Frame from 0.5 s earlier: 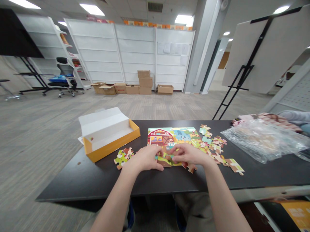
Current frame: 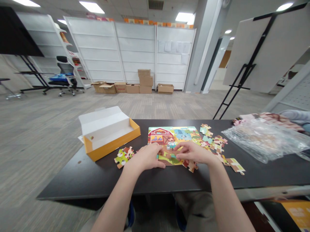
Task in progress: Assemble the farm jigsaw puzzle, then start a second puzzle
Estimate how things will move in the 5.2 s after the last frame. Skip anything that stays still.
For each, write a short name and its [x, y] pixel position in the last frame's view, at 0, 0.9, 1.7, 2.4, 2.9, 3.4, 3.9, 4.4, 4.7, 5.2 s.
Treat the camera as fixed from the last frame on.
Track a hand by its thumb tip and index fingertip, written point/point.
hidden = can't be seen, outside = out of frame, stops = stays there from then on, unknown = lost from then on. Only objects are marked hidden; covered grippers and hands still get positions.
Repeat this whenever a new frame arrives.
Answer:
brown and green path puzzle piece: [165, 159] [165, 160] [165, 160] [165, 159] [165, 160] [165, 160] [165, 159] [174, 161] [175, 160] [177, 161]
left hand: [165, 167]/[161, 156] [163, 170]/[159, 157] [163, 170]/[158, 157] [163, 168]/[158, 158] [162, 170]/[158, 158] [163, 170]/[160, 156] [162, 172]/[165, 155] [170, 173]/[170, 157] [173, 170]/[171, 160] [174, 169]/[173, 161]
right hand: [176, 158]/[175, 153] [176, 155]/[176, 152] [176, 153]/[177, 150] [176, 154]/[175, 154] [174, 165]/[173, 159] [174, 168]/[172, 164] [173, 168]/[173, 164] [184, 167]/[183, 163] [184, 168]/[183, 162] [192, 167]/[189, 159]

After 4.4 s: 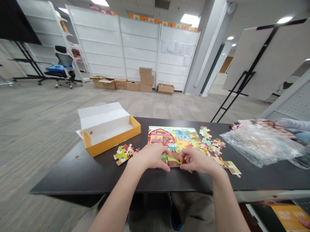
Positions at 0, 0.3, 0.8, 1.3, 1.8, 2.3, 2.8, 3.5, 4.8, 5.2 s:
pink pig and green puzzle piece: [136, 152] [136, 152] [136, 152] [136, 152] [136, 152] [136, 152] [136, 152] [139, 154] [152, 151] [166, 143]
left hand: [170, 173]/[169, 157] [173, 169]/[170, 159] [173, 168]/[173, 161] [175, 166]/[179, 162] [174, 164]/[175, 161] [174, 162]/[175, 160] [172, 158]/[174, 154] [138, 160]/[138, 149] [153, 148]/[150, 146] [168, 147]/[166, 148]
right hand: [183, 168]/[183, 164] [183, 169]/[183, 162] [190, 167]/[188, 160] [184, 161]/[180, 158] [183, 159]/[177, 158] [182, 156]/[178, 156] [181, 155]/[178, 156] [177, 153]/[177, 155] [178, 152]/[178, 155] [171, 154]/[172, 157]

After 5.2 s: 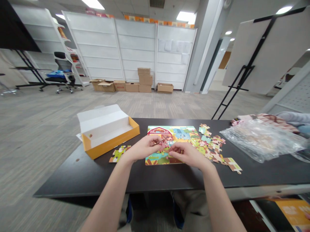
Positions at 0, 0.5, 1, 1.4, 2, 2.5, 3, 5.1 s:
pink pig and green puzzle piece: [162, 142] [167, 150] [162, 157] stops
left hand: [166, 147]/[164, 148] [169, 159]/[173, 146] [161, 165]/[166, 153] [164, 164]/[166, 158] [165, 161]/[165, 160] [167, 157]/[164, 159] [170, 147]/[170, 149] [146, 138]/[146, 139]
right hand: [169, 153]/[171, 156] [171, 149]/[172, 144] [173, 148]/[173, 147] [173, 149]/[174, 149] [184, 142]/[184, 144] [199, 153]/[200, 153] [235, 146]/[234, 147] [230, 135]/[230, 134]

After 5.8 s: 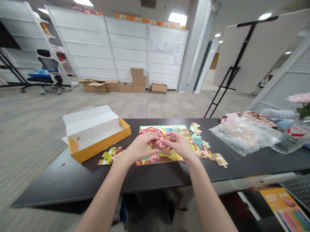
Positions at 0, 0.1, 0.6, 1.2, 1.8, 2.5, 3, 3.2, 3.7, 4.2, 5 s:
pink pig and brown puzzle piece: [161, 142] [159, 142] [143, 157] [145, 158] [146, 158] [146, 159] stops
cream and reddish brown puzzle piece: [119, 151] [119, 151] [119, 151] [119, 151] [119, 151] [119, 151] [119, 151] [119, 151] [121, 152] [126, 145] [119, 169]
left hand: [158, 151]/[162, 141] [156, 150]/[159, 141] [143, 164]/[143, 157] [145, 165]/[145, 162] [146, 163]/[144, 162] [143, 163]/[143, 161] [117, 145]/[119, 145] [117, 151]/[116, 149] [124, 156]/[123, 148] [136, 146]/[134, 140] [130, 164]/[127, 159]
right hand: [161, 140]/[164, 138] [159, 140]/[162, 139] [156, 142]/[157, 142] [154, 146]/[155, 147] [155, 152]/[155, 152] [155, 151]/[154, 151] [157, 148]/[157, 149] [161, 144]/[160, 146] [161, 142]/[161, 145] [161, 144]/[161, 145] [193, 129]/[193, 130]

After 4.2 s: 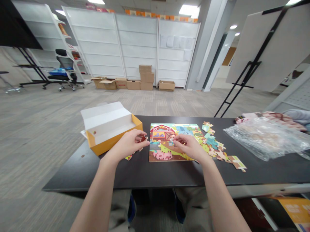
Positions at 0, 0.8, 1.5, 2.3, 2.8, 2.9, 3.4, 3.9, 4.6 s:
cream and reddish brown puzzle piece: [140, 141] [133, 164] [138, 158] stops
left hand: [149, 143]/[147, 137] [143, 160]/[140, 155] [146, 150]/[141, 151] [145, 147]/[143, 143] [144, 146]/[142, 143] stops
right hand: [174, 142]/[174, 144] [209, 129]/[208, 130] [224, 139]/[222, 140] [215, 145]/[215, 140] [215, 136]/[210, 135] [216, 137]/[212, 137] [213, 140]/[210, 137] [218, 138]/[213, 134] [212, 136]/[210, 133]

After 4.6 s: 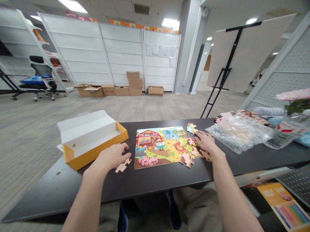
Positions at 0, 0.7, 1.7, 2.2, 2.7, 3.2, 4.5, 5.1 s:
cream and green puzzle piece: hidden [196, 134] [200, 136] [181, 133] [146, 140] [139, 151] [142, 151] [142, 151]
left hand: [128, 153]/[127, 150] [129, 152]/[128, 149] [129, 150]/[128, 148] [144, 145]/[146, 144] [143, 141]/[143, 135] [137, 150]/[137, 147] [138, 155]/[141, 150] [141, 155]/[141, 151]
right hand: [196, 136]/[194, 134] [198, 136]/[197, 136] [204, 139]/[204, 139] [182, 138]/[188, 137] [149, 144]/[155, 142] [149, 144]/[152, 142] [153, 147]/[153, 146] [176, 140]/[175, 138]

